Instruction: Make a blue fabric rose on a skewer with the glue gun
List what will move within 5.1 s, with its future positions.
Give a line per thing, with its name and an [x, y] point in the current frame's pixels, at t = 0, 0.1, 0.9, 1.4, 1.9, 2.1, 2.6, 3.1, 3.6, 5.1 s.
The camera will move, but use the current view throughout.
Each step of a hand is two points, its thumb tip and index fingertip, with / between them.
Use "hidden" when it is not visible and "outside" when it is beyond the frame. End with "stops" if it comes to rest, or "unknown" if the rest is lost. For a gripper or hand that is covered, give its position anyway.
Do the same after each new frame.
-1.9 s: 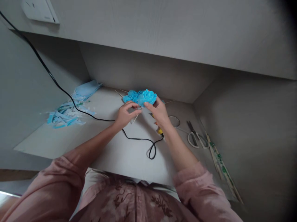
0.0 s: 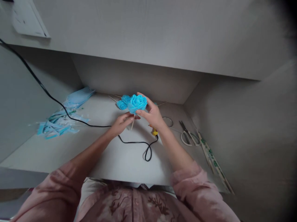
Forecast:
blue fabric rose on a skewer: [137, 104] [136, 105] [131, 113] [123, 115] [128, 117] [130, 116] [128, 104] [211, 92] [212, 103] [197, 104]
yellow glue gun with black cord: [154, 130] [154, 130] [154, 130] [154, 130] [154, 130] [154, 130] [154, 130] [156, 128] [156, 123] hidden
left hand: [135, 118]/[138, 117] [135, 121]/[137, 121] [130, 121]/[129, 120] [130, 121]/[128, 118] [130, 122]/[128, 123] [130, 120]/[129, 122] [136, 121]/[138, 120] [157, 125]/[156, 117] [152, 128]/[156, 116] unknown
right hand: [134, 111]/[134, 92] [133, 111]/[133, 93] [125, 122]/[126, 96] [122, 130]/[124, 96] [125, 126]/[127, 95] [127, 127]/[128, 94] [149, 126]/[145, 119] [171, 121]/[167, 120] [180, 123]/[176, 122] [172, 126]/[170, 125]

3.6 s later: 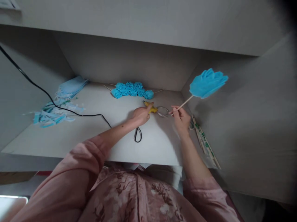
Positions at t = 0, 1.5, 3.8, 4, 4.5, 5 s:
blue fabric rose on a skewer: [207, 84] [192, 87] [165, 85] [160, 86] [135, 91] [131, 90]
yellow glue gun with black cord: [150, 109] hidden [87, 89] stops
right hand: [174, 108]/[170, 107] [167, 111]/[165, 111] [160, 114]/[159, 113] [154, 113]/[152, 114] [135, 112]/[134, 114] [130, 101]/[131, 103]

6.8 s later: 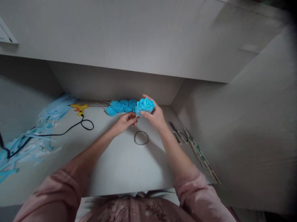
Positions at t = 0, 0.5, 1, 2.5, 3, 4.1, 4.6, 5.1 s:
blue fabric rose on a skewer: [145, 107] [141, 103] [144, 100] [137, 104] [113, 120] [140, 105] [145, 101] [142, 104]
left hand: [139, 119]/[137, 119] [136, 114]/[135, 117] [137, 115]/[138, 119] [136, 126]/[130, 131] [124, 140]/[116, 142] [94, 123]/[97, 124] [69, 137]/[70, 131] [77, 159]/[82, 142]
right hand: [139, 113]/[141, 94] [136, 115]/[133, 116] [137, 109]/[134, 111] [136, 110]/[131, 116] [118, 126]/[114, 134] [132, 113]/[131, 114] [150, 102]/[148, 104] [145, 103]/[144, 105]

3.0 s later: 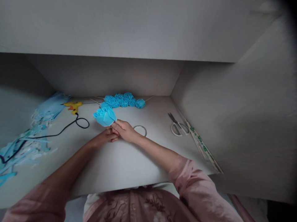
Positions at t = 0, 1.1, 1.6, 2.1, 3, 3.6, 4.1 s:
blue fabric rose on a skewer: [105, 117] [129, 99] [140, 93] [138, 97] stops
left hand: [121, 137]/[114, 139] [87, 121]/[92, 122] [64, 138]/[66, 131] [75, 158]/[78, 142] [78, 158]/[82, 143] [78, 156]/[82, 150] [78, 156]/[82, 150]
right hand: [110, 123]/[109, 131] [126, 107]/[126, 108] [147, 94]/[145, 96] [142, 96]/[142, 98] [141, 89]/[138, 89] [136, 99]/[133, 88] [135, 96]/[133, 87]

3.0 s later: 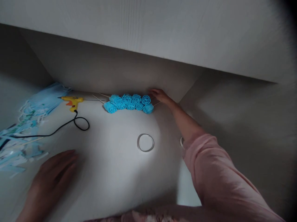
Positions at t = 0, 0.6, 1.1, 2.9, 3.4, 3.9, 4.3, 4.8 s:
left hand: [72, 168]/[78, 149] [72, 165]/[77, 157] [72, 167]/[78, 158] unknown
right hand: [151, 92]/[147, 91] [143, 102]/[142, 90] [143, 99]/[142, 89] [173, 152]/[168, 144] [146, 119]/[145, 113] [145, 118]/[144, 111] [143, 117]/[143, 110] [135, 115]/[135, 109]

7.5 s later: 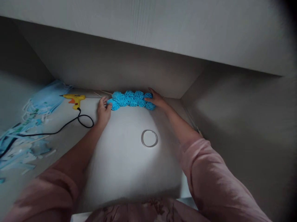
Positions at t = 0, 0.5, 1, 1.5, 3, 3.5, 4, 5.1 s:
left hand: [110, 104]/[106, 97] [110, 104]/[106, 96] [110, 104]/[106, 96] [111, 104]/[107, 97] [112, 104]/[109, 97] [112, 105]/[110, 98] [108, 103]/[105, 96] [105, 91]/[110, 88]
right hand: [145, 99]/[147, 86] [138, 96]/[139, 83] [137, 99]/[134, 85] [138, 100]/[133, 87] [123, 100]/[113, 89] [121, 99]/[114, 91] [122, 98]/[116, 89] [125, 104]/[121, 103]

